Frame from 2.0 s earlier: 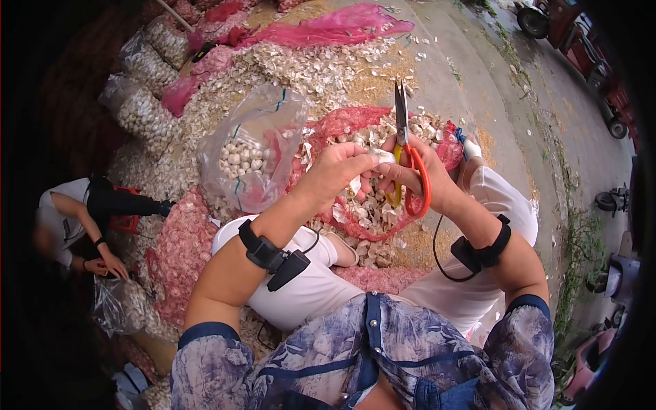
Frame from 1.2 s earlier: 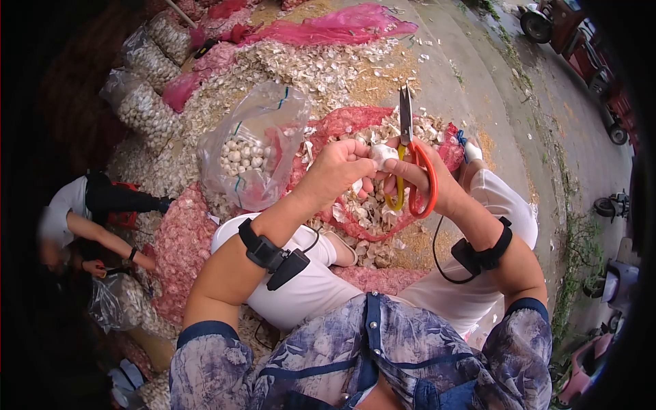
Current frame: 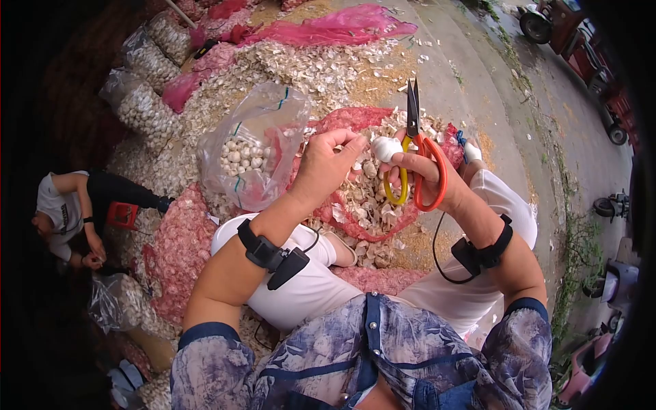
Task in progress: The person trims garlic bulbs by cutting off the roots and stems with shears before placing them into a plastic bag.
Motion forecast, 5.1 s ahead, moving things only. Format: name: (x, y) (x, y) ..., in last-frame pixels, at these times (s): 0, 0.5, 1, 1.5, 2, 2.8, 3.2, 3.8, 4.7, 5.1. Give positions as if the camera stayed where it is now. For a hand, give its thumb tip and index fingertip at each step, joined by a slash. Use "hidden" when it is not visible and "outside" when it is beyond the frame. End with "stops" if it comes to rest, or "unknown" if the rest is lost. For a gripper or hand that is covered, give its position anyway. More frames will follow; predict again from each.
shears with red and yellow handles: (414, 139) (417, 134) (412, 138) (406, 143) (397, 148) (402, 145) (399, 146) (389, 158) (406, 138) (390, 162)
white garlic bulb: (386, 150) (379, 150) (384, 155) (385, 157) (386, 158) (387, 155) (386, 154) (379, 164) (359, 146) (353, 142)
left hand: (367, 145)/(365, 143) (385, 162)/(375, 142) (372, 151)/(371, 149) (383, 155)/(378, 150) (381, 156)/(376, 155) (372, 146)/(368, 146) (389, 157)/(380, 151) (374, 149)/(385, 169) (348, 128)/(365, 132) (333, 118)/(350, 131)
right hand: (400, 153)/(389, 147) (393, 156)/(398, 134) (389, 170)/(394, 138) (391, 173)/(392, 134) (384, 176)/(390, 130) (386, 173)/(391, 127) (385, 172)/(391, 130) (380, 179)/(382, 136) (390, 156)/(397, 128) (370, 188)/(386, 158)

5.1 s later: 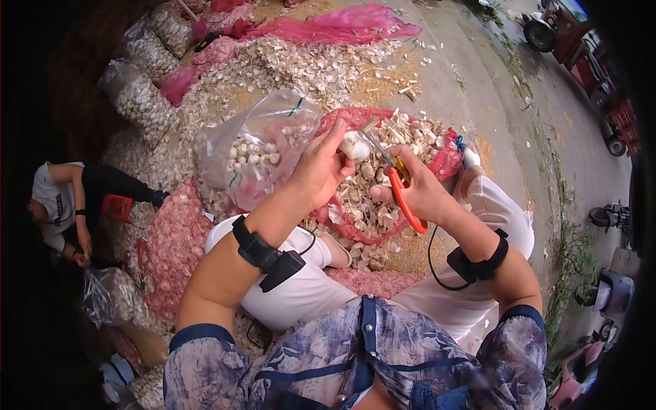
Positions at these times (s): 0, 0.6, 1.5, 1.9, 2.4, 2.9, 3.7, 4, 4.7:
shears with red and yellow handles: (392, 167) (398, 154) (409, 144) (409, 142) (404, 141) (427, 136) (406, 145) (402, 148) (400, 147)
white garlic bulb: (355, 146) (371, 156) (379, 167) (379, 164) (387, 162) (394, 152) (386, 166) (384, 174) (383, 173)
left hand: (335, 119)/(353, 134) (371, 148)/(371, 140) (374, 154)/(372, 153) (376, 156)/(371, 158) (382, 165)/(376, 160) (386, 172)/(377, 167) (374, 163)/(374, 158) (371, 170)/(376, 163) (369, 162)/(370, 152)
right hand: (370, 194)/(387, 163) (383, 167)/(384, 163) (383, 175)/(390, 147) (381, 173)/(389, 138) (386, 161)/(385, 144) (406, 143)/(406, 130) (381, 178)/(387, 138) stops

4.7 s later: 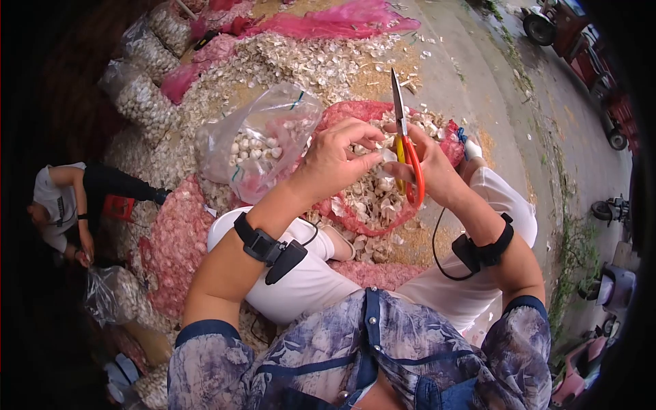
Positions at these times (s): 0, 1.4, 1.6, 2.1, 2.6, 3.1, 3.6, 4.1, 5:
shears with red and yellow handles: (402, 135) (403, 139) (398, 141) (381, 139) (357, 146) (375, 130) (421, 133) (426, 140) (437, 141)
white garlic bulb: (385, 161) (390, 158) (389, 161) (367, 161) (340, 170) (369, 159) (417, 164) (422, 165) (424, 163)
left hand: (371, 150)/(372, 140) (372, 159)/(373, 153) (371, 157)/(370, 152) (356, 159)/(369, 148) (325, 172)/(339, 157) (353, 175)/(359, 151) (409, 180)/(409, 162) (418, 182)/(410, 170) (415, 174)/(410, 162)
right hand: (388, 167)/(390, 128) (390, 172)/(391, 122) (389, 177)/(388, 123) (360, 172)/(372, 142) (338, 178)/(346, 151) (372, 163)/(364, 145) (418, 160)/(411, 148) (423, 162)/(413, 153) (428, 159)/(422, 150)

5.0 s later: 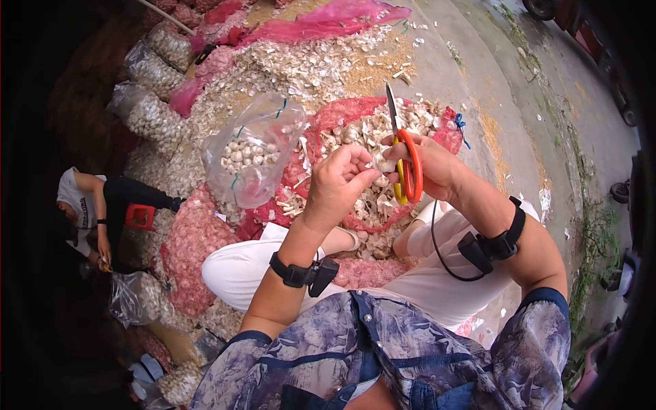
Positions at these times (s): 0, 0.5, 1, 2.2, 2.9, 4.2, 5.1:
shears with red and yellow handles: (398, 135) (397, 122) (393, 122) (391, 130) (381, 145) (377, 149) (402, 119)
white garlic bulb: (385, 160) (381, 150) (375, 148) (375, 148) (370, 164) (360, 166) hidden
left hand: (375, 173)/(369, 160) (369, 172)/(362, 171) (358, 155)/(360, 164) (359, 161)/(354, 152) (360, 175)/(359, 158) (341, 161)/(341, 156) (247, 145)/(260, 142)
right hand: (386, 155)/(384, 146) (383, 150)/(382, 131) (374, 153)/(379, 125) (379, 162)/(376, 133) (375, 181)/(372, 155) (369, 183)/(367, 155) (388, 132)/(385, 124)

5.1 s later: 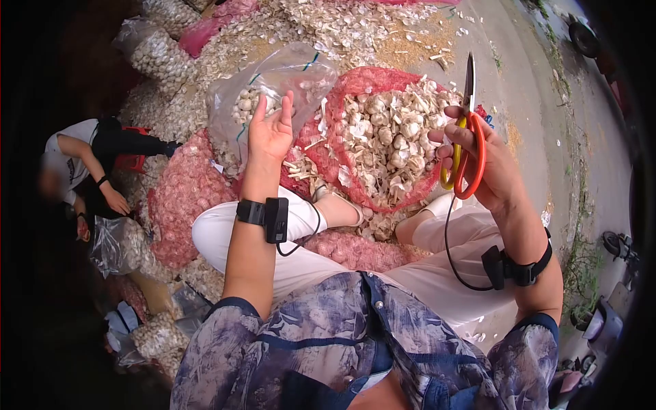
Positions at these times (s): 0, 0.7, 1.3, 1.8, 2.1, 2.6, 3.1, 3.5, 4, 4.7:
shears with red and yellow handles: (467, 117) (482, 101) (449, 119) (418, 155) (420, 152) (437, 134) (444, 129) (446, 128) (455, 124) (459, 128)
white garlic bulb: hidden (384, 139) (364, 131) (365, 135) (373, 139) (388, 141) (414, 151) (420, 155) (428, 147) (430, 151)
left hand: (267, 96)/(283, 94) (395, 149)/(382, 132) (353, 120)/(370, 126) (339, 115)/(388, 124) (345, 118)/(396, 133) (360, 125)/(391, 131) (406, 146)/(404, 126) (418, 161)/(418, 144) (418, 144)/(413, 141) (419, 146)/(408, 142)
right hand: (452, 126)/(445, 115) (468, 111)/(463, 102) (433, 137)/(434, 111) (405, 198)/(419, 148) (417, 182)/(423, 148) (420, 149)/(420, 143) (429, 134)/(423, 134) (430, 136)/(427, 133) (429, 131)/(435, 124) (429, 132)/(441, 129)

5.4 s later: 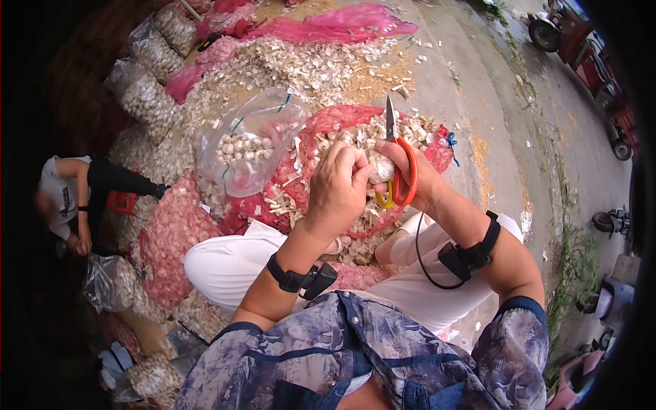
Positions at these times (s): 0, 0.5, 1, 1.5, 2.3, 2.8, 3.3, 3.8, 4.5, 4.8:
shears with red and yellow handles: (393, 145) (401, 141) (406, 138) (408, 145) (384, 146) (380, 149) (374, 153) (382, 148) (387, 142) (383, 146)
white garlic bulb: (379, 168) (381, 159) (374, 162) (376, 163) (371, 180) (363, 178) (361, 181) (360, 171) (362, 164) (357, 169)
left hand: (368, 167)/(360, 165) (371, 169)/(362, 162) (361, 160)/(355, 158) (368, 165)/(363, 163) (356, 178)/(361, 165) (343, 166)/(344, 162) (349, 174)/(349, 148) (353, 172)/(344, 162) (328, 158)/(332, 164) (340, 159)/(351, 165)
right hand: (380, 143)/(376, 150) (388, 137)/(379, 142) (378, 147)/(391, 140) (380, 148)/(393, 144) (369, 158)/(372, 158) (364, 170)/(368, 161) (363, 173)/(360, 164) (363, 177)/(364, 152) (377, 172)/(369, 148) (372, 174)/(365, 151)

